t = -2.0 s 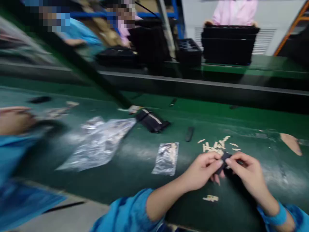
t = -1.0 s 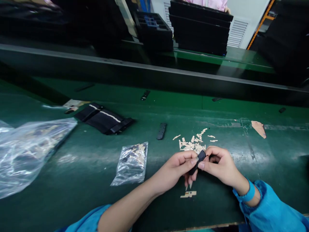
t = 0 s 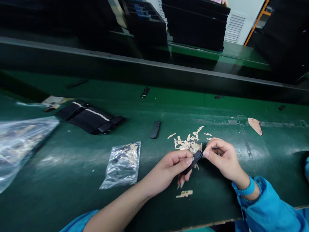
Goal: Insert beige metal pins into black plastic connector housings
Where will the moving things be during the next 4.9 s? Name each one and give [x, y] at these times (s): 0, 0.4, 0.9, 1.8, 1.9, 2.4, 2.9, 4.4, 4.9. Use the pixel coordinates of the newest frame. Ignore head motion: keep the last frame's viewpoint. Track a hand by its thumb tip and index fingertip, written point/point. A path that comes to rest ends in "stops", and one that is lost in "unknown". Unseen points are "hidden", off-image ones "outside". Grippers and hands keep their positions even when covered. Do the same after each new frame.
black plastic housing: [193, 162] [197, 167] [195, 158] [208, 102] stops
small beige-backed contact strip: [184, 194] [184, 194] [184, 194] [184, 194] [184, 194] [186, 195] [195, 183] hidden [191, 150]
left hand: [196, 158]/[190, 171] [198, 167]/[190, 182] [193, 158]/[190, 173] [161, 138]/[163, 140] [166, 147]/[167, 151] [179, 191]/[186, 197] [179, 199]/[188, 191] [192, 180]/[178, 180] [189, 148]/[191, 153]
right hand: [202, 152]/[204, 154] [197, 159]/[205, 154] [195, 160]/[199, 162] [190, 184]/[192, 178] [191, 194]/[192, 191] [192, 193]/[194, 192] [201, 183]/[206, 186] unknown

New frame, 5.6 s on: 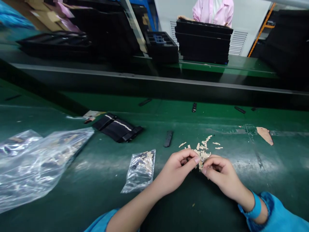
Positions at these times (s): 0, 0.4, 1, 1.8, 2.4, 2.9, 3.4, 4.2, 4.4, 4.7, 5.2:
small beige-backed contact strip: [201, 164] [204, 161] [204, 162] [204, 163] [205, 159] [205, 165] [203, 164] [206, 168] [207, 168] [205, 163] [205, 164]
left hand: [200, 158]/[199, 167] [198, 159]/[200, 162] [200, 161]/[206, 165] [198, 163]/[205, 166] [198, 158]/[199, 164] [203, 165]/[202, 174] [201, 166]/[204, 172] [200, 163]/[202, 157] [201, 163]/[201, 153] [202, 162]/[206, 166] [203, 167]/[206, 173]
right hand: [201, 170]/[201, 174] [207, 163]/[205, 168] [206, 163]/[203, 168] [206, 165]/[203, 169] [211, 164]/[210, 168] [207, 166]/[208, 172] [206, 166]/[202, 169] [205, 161]/[202, 173] [207, 170]/[209, 178] [204, 164]/[205, 172] [205, 165]/[206, 166]

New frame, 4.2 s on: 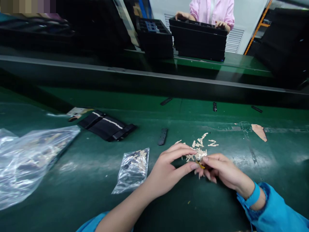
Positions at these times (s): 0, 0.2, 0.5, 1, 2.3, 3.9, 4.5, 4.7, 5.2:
small beige-backed contact strip: [202, 166] [203, 165] [200, 161] [200, 162] [202, 167] [206, 156] stops
black plastic housing: [162, 137] [162, 137] [162, 137] [162, 137] [162, 137] [163, 133] [200, 157] [202, 160] [203, 159]
left hand: [195, 161]/[198, 155] [196, 160]/[196, 150] [198, 159]/[201, 164] [198, 165]/[201, 171] [206, 164]/[200, 174] [171, 136]/[167, 145] [204, 163]/[201, 147] [205, 169]/[203, 148] [205, 171]/[204, 147]
right hand: [201, 159]/[197, 170] [203, 168]/[204, 175] [200, 161]/[200, 169] [201, 163]/[202, 163] [199, 169]/[203, 171] [206, 158]/[205, 159] [208, 158]/[209, 157] [208, 159]/[207, 158] [209, 161]/[208, 159]

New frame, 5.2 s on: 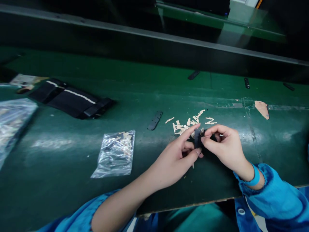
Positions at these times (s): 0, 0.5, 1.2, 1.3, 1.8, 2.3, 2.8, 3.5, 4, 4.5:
small beige-backed contact strip: [202, 133] [203, 133] [202, 134] [202, 134] [202, 134] [202, 135] [202, 135] [203, 134] [204, 137] [198, 138]
left hand: [201, 150]/[200, 125] [200, 151]/[200, 125] [200, 150]/[200, 125] [200, 150]/[201, 125] [201, 150]/[200, 126] [202, 150]/[200, 125] [201, 151]/[200, 126] [200, 152]/[201, 127] [197, 151]/[198, 131] [195, 152]/[195, 131]
right hand: [205, 140]/[204, 137] [205, 140]/[204, 137] [205, 141]/[203, 137] [205, 141]/[203, 138] [205, 140]/[203, 138] [204, 140]/[203, 139] [204, 140]/[203, 140] [205, 138]/[204, 140] [203, 139]/[205, 139] [197, 144]/[199, 142]

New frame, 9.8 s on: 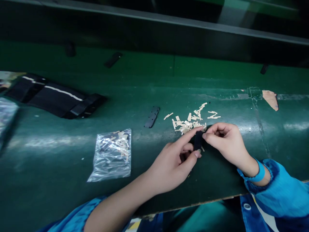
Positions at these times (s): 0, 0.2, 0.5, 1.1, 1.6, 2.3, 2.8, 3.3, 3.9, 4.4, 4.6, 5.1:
black plastic housing: [198, 140] [199, 141] [197, 140] [198, 138] [200, 147] [204, 150] [206, 154] [211, 155] [207, 160] [211, 90] [217, 58] [217, 58]
left hand: [198, 152]/[202, 128] [199, 152]/[202, 128] [199, 151]/[201, 126] [198, 146]/[199, 123] [197, 151]/[206, 132] [198, 149]/[208, 137] [197, 152]/[210, 141] [197, 154]/[211, 145] [198, 154]/[209, 153] [167, 121]/[171, 111] [147, 116]/[145, 123] [176, 153]/[192, 152]
right hand: [204, 137]/[206, 139] [204, 136]/[206, 138] [201, 135]/[204, 134] [196, 144]/[200, 146] [198, 144]/[207, 143] [204, 141]/[211, 133] [209, 134]/[213, 137] [208, 137]/[213, 138] [201, 152]/[200, 142] [213, 101]/[218, 94] [210, 104]/[214, 96] [195, 161]/[200, 162]

